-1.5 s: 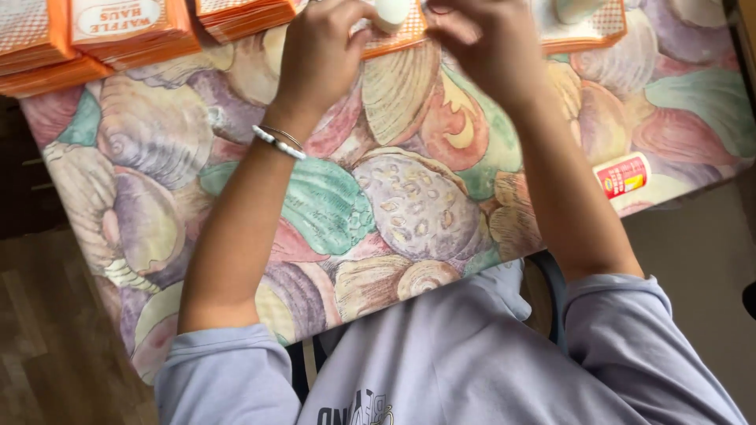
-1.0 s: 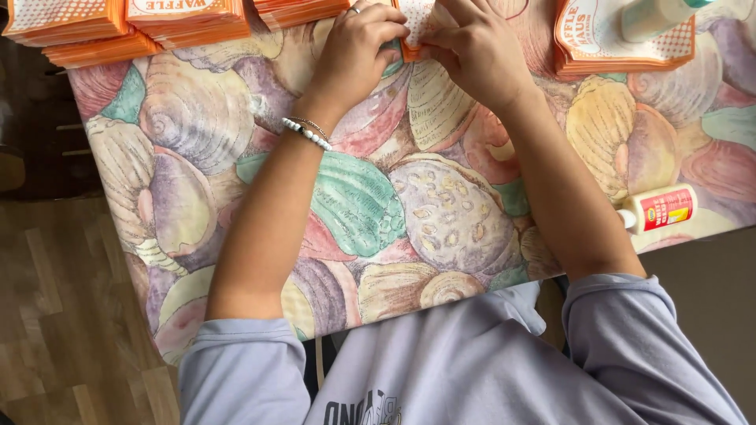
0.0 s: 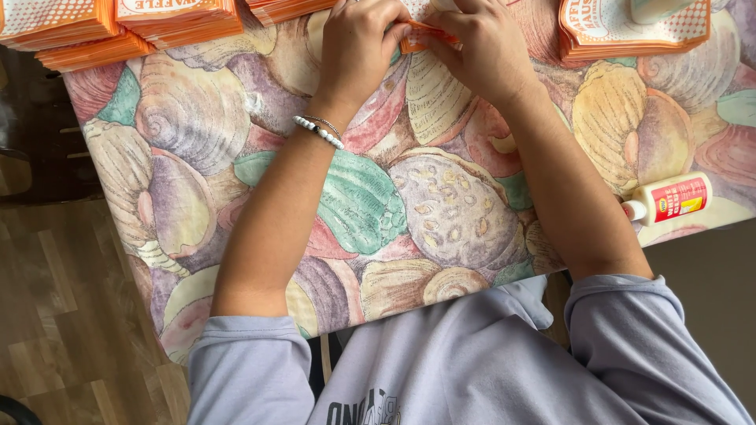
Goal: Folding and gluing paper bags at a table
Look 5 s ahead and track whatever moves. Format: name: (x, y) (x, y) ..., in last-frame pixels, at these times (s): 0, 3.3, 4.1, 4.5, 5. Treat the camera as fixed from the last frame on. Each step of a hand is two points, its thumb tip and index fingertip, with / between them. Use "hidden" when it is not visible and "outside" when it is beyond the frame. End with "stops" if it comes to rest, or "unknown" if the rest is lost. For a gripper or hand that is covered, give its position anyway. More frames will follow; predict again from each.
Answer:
small stack of orange and white paper bags: (423, 17) hidden (476, 88) (462, 94) (466, 99)
left hand: (410, 25)/(400, 33) (415, 30)/(422, 22) (456, 94)/(428, 103) (439, 94)/(420, 78) (438, 94)/(424, 100)
right hand: (422, 34)/(426, 18) (499, 32)/(478, 27) (481, 78)/(507, 80) (495, 73)/(510, 79) (503, 82)/(508, 60)

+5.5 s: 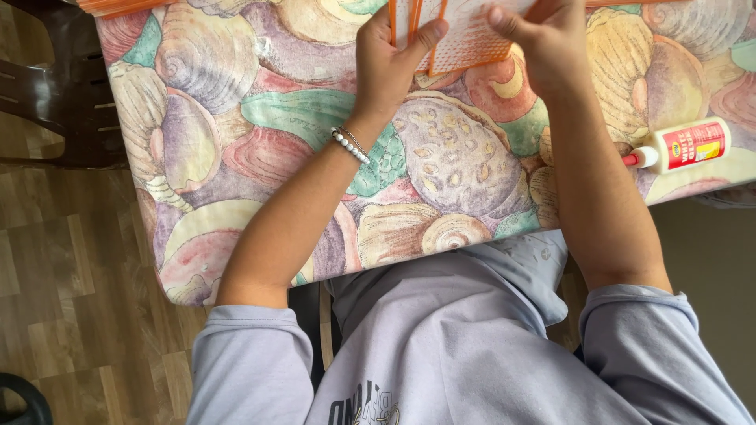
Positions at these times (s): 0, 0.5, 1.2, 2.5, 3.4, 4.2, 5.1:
white glue bottle with red nozzle: (688, 145) (688, 145) (688, 145) (688, 145) (688, 145) (688, 145) outside
small stack of orange and white paper bags: (458, 31) (451, 29) (514, 47) (568, 85) hidden hidden hidden
orange and white Waffle Haus paper bag: hidden hidden hidden (529, 80) (575, 56) (554, 85) (554, 94)
left hand: (446, 22)/(423, 37) (454, 28)/(450, 16) (476, 88)/(486, 53) (495, 43)/(510, 36) (543, 76)/(514, 70) (516, 121)/(554, 99) (525, 128)/(563, 100)
right hand: (484, 14)/outside (464, 40)/(465, 12) (531, 63)/(572, 33) (515, 134)/(547, 87) unknown

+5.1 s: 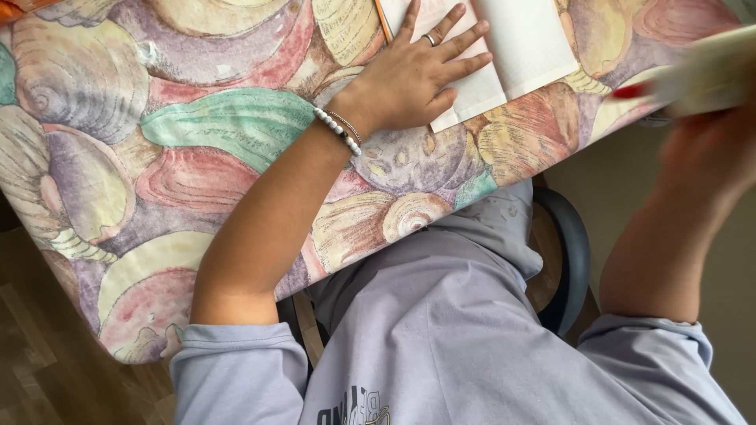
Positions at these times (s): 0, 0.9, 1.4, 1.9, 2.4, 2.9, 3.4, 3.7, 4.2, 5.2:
white glue bottle with red nozzle: (703, 76) (498, 96) (500, 95) (479, 102) (510, 91) (533, 83) (564, 76) (559, 85) (578, 78) (683, 109)
orange and white Waffle Haus paper bag: (482, 50) (485, 57) (484, 57) (484, 58) (478, 63) (473, 75) (470, 78) (469, 81) (470, 80) (466, 95)
left hand: (461, 91)/(491, 54) (422, 117)/(474, 76) (424, 119)/(472, 75) (435, 125)/(474, 71) (428, 116)/(473, 70) (426, 113)/(475, 66) (423, 115)/(472, 65) (423, 116)/(471, 65) (422, 117)/(471, 64) (449, 125)/(477, 81)
right hand: outside/(716, 41) (466, 97)/(494, 82) (465, 112)/(499, 99) (451, 102)/(463, 98) (486, 85)/(506, 93) (512, 70)/(524, 88) (546, 66)/(654, 83) (540, 74)/(659, 95) (567, 64)/(659, 71) (706, 103)/(662, 108)

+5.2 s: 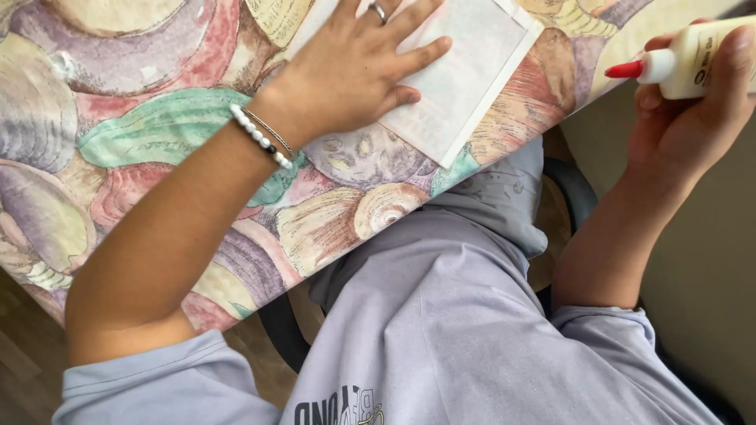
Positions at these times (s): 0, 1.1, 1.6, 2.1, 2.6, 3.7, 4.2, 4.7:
white glue bottle with red nozzle: (703, 59) (513, 159) (409, 165) (387, 164) (418, 135) (585, 77) (563, 88) (596, 85)
orange and white Waffle Haus paper bag: (437, 59) (457, 56) (449, 57) (454, 57) (456, 58) (450, 55) stops
left hand: (420, 98)/(448, 39) (422, 129)/(428, 83) (425, 145)/(452, 85) stops
right hand: (743, 36)/(685, 46) (515, 122)/(531, 102) (456, 136)/(471, 118) (466, 130)/(487, 113) (491, 107)/(520, 87) (612, 44)/(674, 39) (584, 60)/(637, 38) (598, 60)/(685, 30)

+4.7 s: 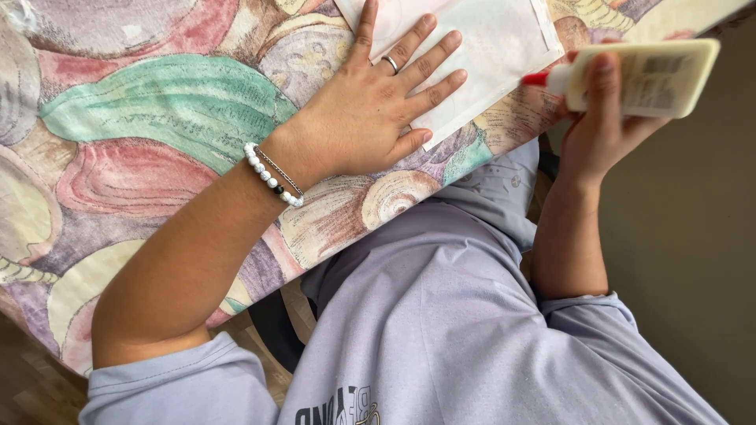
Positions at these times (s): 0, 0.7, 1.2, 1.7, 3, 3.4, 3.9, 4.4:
white glue bottle with red nozzle: (638, 79) (669, 68) (683, 21) outside stops
orange and white Waffle Haus paper bag: (467, 40) (463, 41) (445, 41) (469, 54) (460, 169) (469, 186) (513, 120) (520, 99)
left hand: (432, 136)/(467, 74) (430, 137)/(466, 76) (442, 128)/(462, 92) (441, 147)/(458, 125) (450, 111)/(453, 118) (466, 115)/(465, 132) (467, 101)/(459, 80) (475, 77)/(475, 49)
right hand: (606, 59)/(687, 34) (645, 41)/(690, 47) (684, 3)/outside outside (470, 98)/(479, 107) (483, 117)/(488, 122) (694, 75)/outside (546, 72)/outside

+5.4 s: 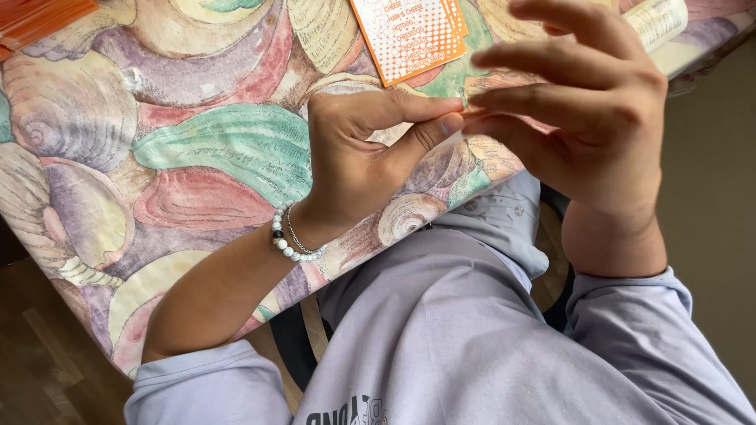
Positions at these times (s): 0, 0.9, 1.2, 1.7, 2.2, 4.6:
orange and white Waffle Haus paper bag: (455, 132) (468, 125) (480, 108) (489, 121) (457, 142) outside
left hand: (462, 119)/(457, 107) (437, 77)/(434, 79) (421, 61)/(419, 61) (430, 72)/(423, 85) (438, 185)/(431, 126) (416, 127)/(407, 78)
right hand: (463, 114)/(473, 104) (507, 139)/(545, 27) (552, 98)/(630, 21) (575, 77)/(628, 20) (491, 83)/(465, 80) (522, 1)/outside

